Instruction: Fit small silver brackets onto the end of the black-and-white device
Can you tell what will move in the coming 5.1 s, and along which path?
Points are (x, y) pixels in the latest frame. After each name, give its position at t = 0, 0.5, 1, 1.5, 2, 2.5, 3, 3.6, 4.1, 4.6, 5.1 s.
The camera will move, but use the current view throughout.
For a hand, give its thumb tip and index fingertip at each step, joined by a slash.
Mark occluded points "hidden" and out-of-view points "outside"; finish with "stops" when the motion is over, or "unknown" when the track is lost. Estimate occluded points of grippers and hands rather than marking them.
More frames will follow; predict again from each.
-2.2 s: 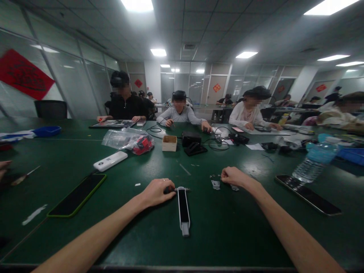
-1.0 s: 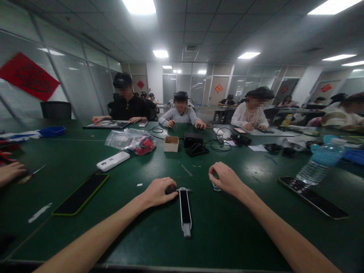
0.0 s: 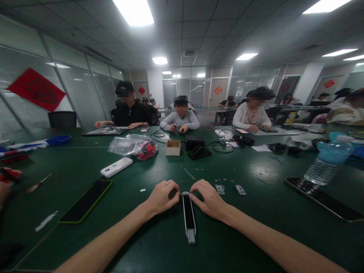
right hand: (191, 195)/(191, 194) (196, 195)/(195, 196) (195, 195)/(195, 196) (195, 195)/(195, 196) (196, 195)/(195, 197) (196, 195)/(195, 196) (196, 195)/(195, 197) (195, 194)/(193, 196) (195, 195)/(193, 195) (200, 188)/(200, 188) (233, 178)/(234, 181)

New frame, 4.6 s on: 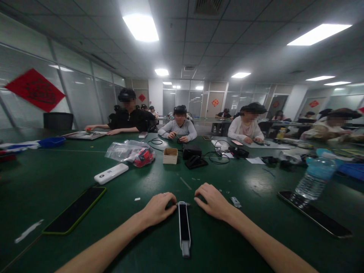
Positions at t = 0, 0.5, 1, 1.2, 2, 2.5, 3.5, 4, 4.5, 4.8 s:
small silver bracket: (216, 200) (216, 200) (216, 200) (212, 197) (170, 190) (169, 201) (171, 208) (173, 208) (172, 205) (172, 203)
left hand: (175, 206)/(175, 204) (176, 206)/(176, 204) (175, 208)/(176, 203) (175, 206)/(176, 201) (170, 189)/(170, 193) (167, 197)/(171, 198) (169, 203)/(172, 203) (173, 203)/(174, 203) (175, 208)/(175, 206) (175, 206)/(175, 206)
right hand: (197, 198)/(196, 198) (230, 189)/(230, 192) (219, 195)/(221, 200) (214, 192)/(217, 196) (192, 198)/(190, 198) (192, 201)/(190, 204) (192, 205)/(191, 209) (192, 207)/(192, 211) (192, 207)/(192, 208) (222, 185)/(226, 188)

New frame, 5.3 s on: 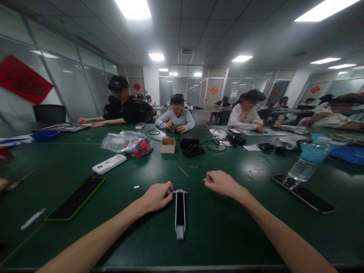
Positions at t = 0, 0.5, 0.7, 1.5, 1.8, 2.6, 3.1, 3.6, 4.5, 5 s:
small silver bracket: (206, 180) (191, 191) (191, 192) (190, 195) stops
right hand: (208, 182)/(210, 185) (189, 192)/(191, 195) (190, 194)/(191, 197) (192, 191)/(192, 190) (189, 194)/(188, 194) (201, 179)/(199, 177) (209, 177)/(207, 179) (207, 177)/(207, 178) (212, 176)/(210, 177) (213, 177)/(213, 180)

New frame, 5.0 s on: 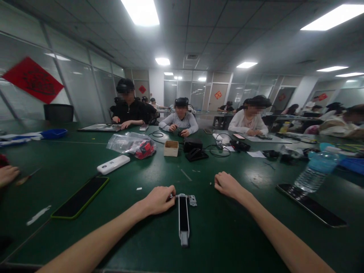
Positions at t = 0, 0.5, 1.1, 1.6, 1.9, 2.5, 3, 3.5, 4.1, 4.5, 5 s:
left hand: (175, 198)/(175, 197) (174, 200)/(175, 198) (175, 198)/(175, 198) (175, 198)/(175, 198) (175, 198)/(175, 197) (175, 197)/(175, 197) (175, 197)/(175, 197) (176, 194)/(176, 192) (183, 202)/(183, 202) (182, 199)/(182, 199) (181, 197)/(182, 197)
right hand: (216, 183)/(217, 185) (215, 180)/(211, 178) (195, 194)/(192, 195) (195, 196)/(192, 198) (194, 197)/(191, 197) (196, 196)/(194, 190) (231, 183)/(230, 184) (209, 180)/(208, 181) (187, 201)/(185, 201) (186, 201)/(185, 201) (185, 198)/(184, 199)

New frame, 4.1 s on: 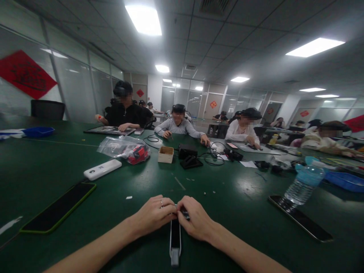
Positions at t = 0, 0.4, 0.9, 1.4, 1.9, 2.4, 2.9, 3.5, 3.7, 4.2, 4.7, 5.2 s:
left hand: (176, 214)/(175, 213) (175, 210)/(175, 210) (174, 208)/(175, 208) (166, 206)/(167, 204) (167, 208)/(169, 208) stops
right hand: (180, 213)/(178, 213) (179, 213)/(178, 213) (178, 210)/(177, 210) (191, 204)/(191, 205) (187, 211)/(186, 211) (186, 211)/(186, 211) (186, 210)/(187, 212) (186, 210)/(185, 212) (185, 211)/(185, 212) (187, 209)/(187, 209) (217, 193)/(215, 194) (189, 211)/(188, 209)

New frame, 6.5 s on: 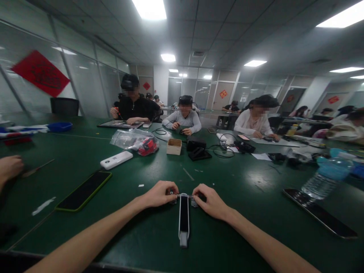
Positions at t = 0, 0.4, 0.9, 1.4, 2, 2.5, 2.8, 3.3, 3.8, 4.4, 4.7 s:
left hand: (177, 198)/(178, 196) (178, 198)/(178, 196) (179, 198)/(179, 197) (178, 198)/(178, 196) (179, 198)/(178, 197) (178, 198)/(178, 196) (178, 198)/(178, 196) (177, 197)/(178, 195) (176, 190)/(178, 187) (187, 205)/(186, 201) (186, 203)/(187, 200)
right hand: (195, 197)/(194, 197) (195, 200)/(194, 201) (195, 198)/(194, 199) (195, 196)/(194, 199) (199, 195)/(195, 197) (195, 199)/(195, 199) (195, 200)/(195, 199) (208, 184)/(205, 182) (205, 186)/(203, 186) (187, 200)/(187, 201) (187, 200)/(186, 203)

